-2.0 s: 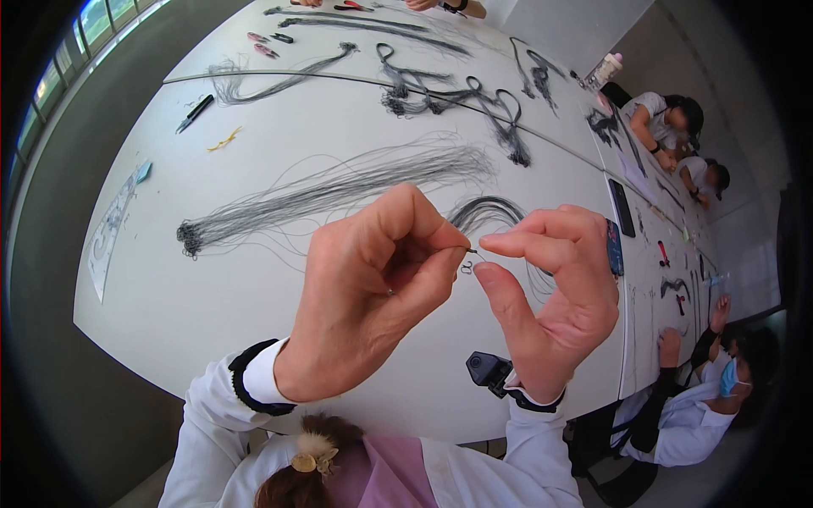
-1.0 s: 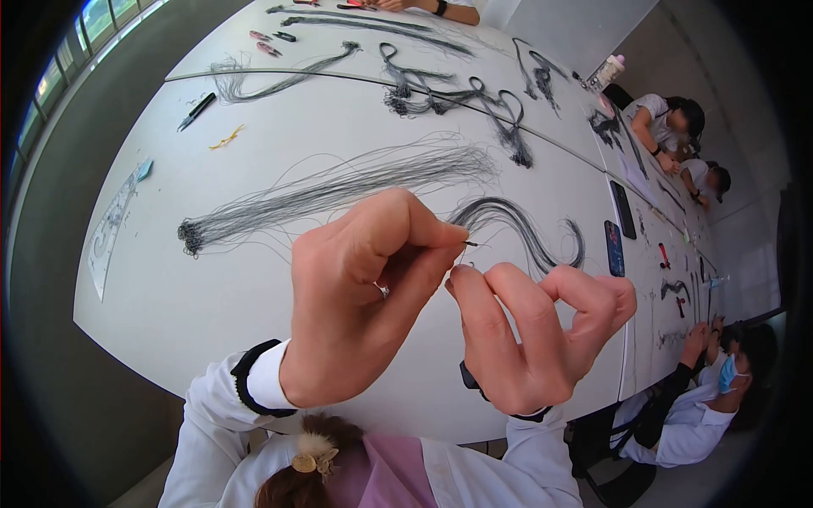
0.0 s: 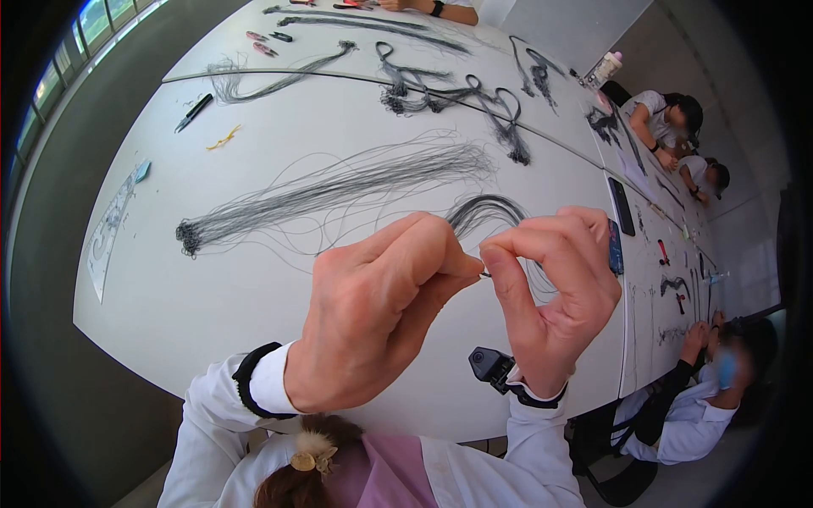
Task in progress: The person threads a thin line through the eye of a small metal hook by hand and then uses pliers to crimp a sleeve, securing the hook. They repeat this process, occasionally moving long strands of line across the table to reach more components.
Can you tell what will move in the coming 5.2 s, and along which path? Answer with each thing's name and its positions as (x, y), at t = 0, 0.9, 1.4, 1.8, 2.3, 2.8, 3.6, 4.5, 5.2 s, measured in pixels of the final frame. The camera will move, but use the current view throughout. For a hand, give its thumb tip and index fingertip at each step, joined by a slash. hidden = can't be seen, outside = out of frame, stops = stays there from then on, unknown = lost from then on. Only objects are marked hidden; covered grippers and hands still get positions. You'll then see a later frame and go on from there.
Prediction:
small metal fishing hook: (484, 274) (460, 230) (459, 230) (461, 240) (478, 272) (482, 277) (486, 276) (475, 257) (474, 256)
single thin fishing line: hidden hidden hidden (473, 249) (487, 267) (490, 261) hidden hidden hidden
left hand: (452, 274)/(452, 273) (445, 238)/(438, 237) (436, 239)/(433, 236) (426, 243)/(432, 242) (443, 266)/(450, 267) (449, 272)/(454, 271) (451, 272)/(458, 273) (445, 258)/(445, 253) (465, 270)/(451, 264)
right hand: (491, 251)/(503, 245) (476, 277)/(485, 248) (470, 266)/(469, 254) (481, 292)/(470, 258) (487, 269)/(516, 256) (496, 254)/(519, 244) (468, 264)/(472, 256) (481, 264)/(495, 256) (484, 258)/(499, 254)

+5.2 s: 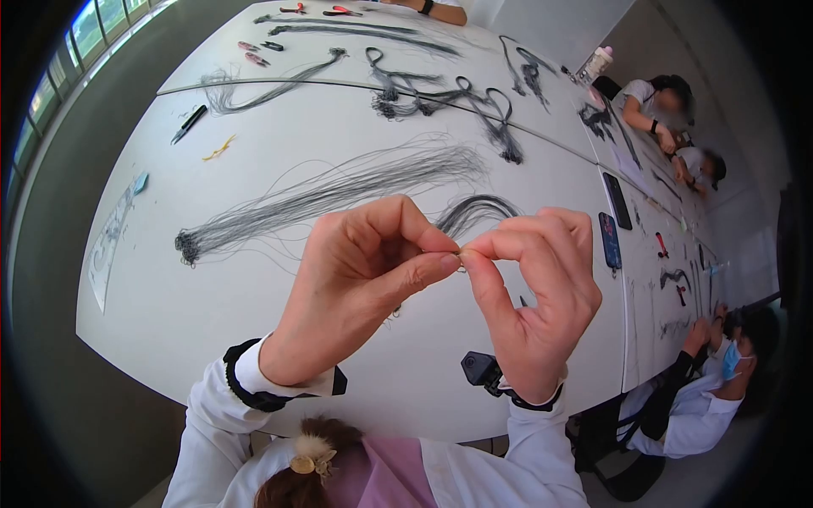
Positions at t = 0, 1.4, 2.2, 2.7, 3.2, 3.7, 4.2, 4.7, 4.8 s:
small metal fishing hook: (460, 255) (437, 222) hidden hidden (441, 218) (488, 289) stops
single thin fishing line: hidden hidden (434, 287) (354, 324) (412, 276) (500, 300) (496, 299) (493, 294) (482, 295)
red-handled pliers: (525, 304) (525, 304) (525, 304) (525, 304) (525, 304) (550, 327) (579, 321) (562, 317) (560, 318)
left hand: (451, 269)/(437, 263) (436, 230)/(428, 225) (318, 135)/(331, 144) (357, 156)/(362, 164) (431, 215)/(428, 217) (482, 288)/(477, 284) (480, 291)/(479, 287) stops
right hand: (471, 257)/(485, 252) (445, 272)/(458, 220) (494, 400)/(497, 398) (397, 426)/(383, 414) (507, 376)/(521, 326) (538, 363)/(548, 337) (528, 358)/(546, 316) (529, 346)/(539, 319) (531, 345)/(538, 319)

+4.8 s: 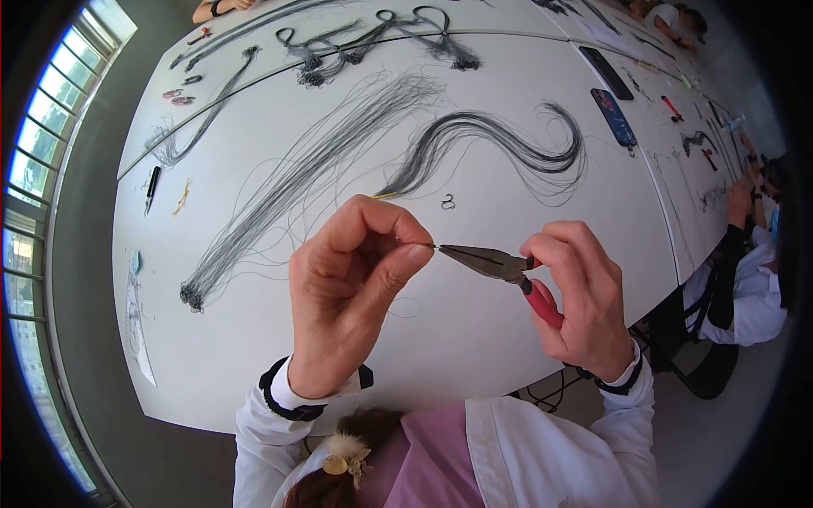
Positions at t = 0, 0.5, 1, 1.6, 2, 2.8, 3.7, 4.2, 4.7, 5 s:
small metal fishing hook: (431, 245) (441, 253) (434, 249) (387, 228) (359, 221) (399, 263) (413, 270) (413, 258) stops
single thin fishing line: (437, 246) (447, 255) (498, 240) (544, 199) (531, 195) (416, 271) (425, 271) (415, 284) (420, 288) (421, 291)
red-handled pliers: (516, 269) (527, 278) (595, 266) (684, 241) (694, 241) (513, 219) (452, 226) stops
left hand: (426, 250)/(413, 245) (427, 259)/(420, 258) (419, 256)/(406, 258) (374, 236)/(362, 240) (353, 232)/(339, 238) (389, 276)/(381, 263) (404, 281)/(389, 279) (394, 272)/(386, 267) (401, 276)/(390, 269) (399, 270)/(392, 267)
right hand: (537, 281)/(530, 250) (551, 284)/(538, 257) (602, 292)/(601, 258) (677, 262)/(686, 241) (689, 261)/(696, 243) (548, 240)/(530, 209) (418, 305)/(413, 249) (425, 256)/(438, 255) stops

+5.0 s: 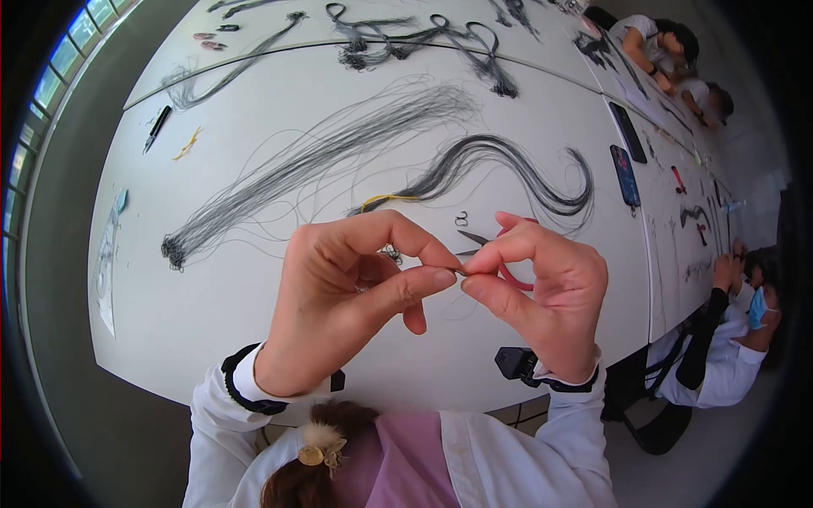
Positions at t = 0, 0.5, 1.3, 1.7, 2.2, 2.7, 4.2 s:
single thin fishing line: (460, 305) (460, 313) (461, 320) (460, 319) (458, 315) (463, 309) (478, 306)

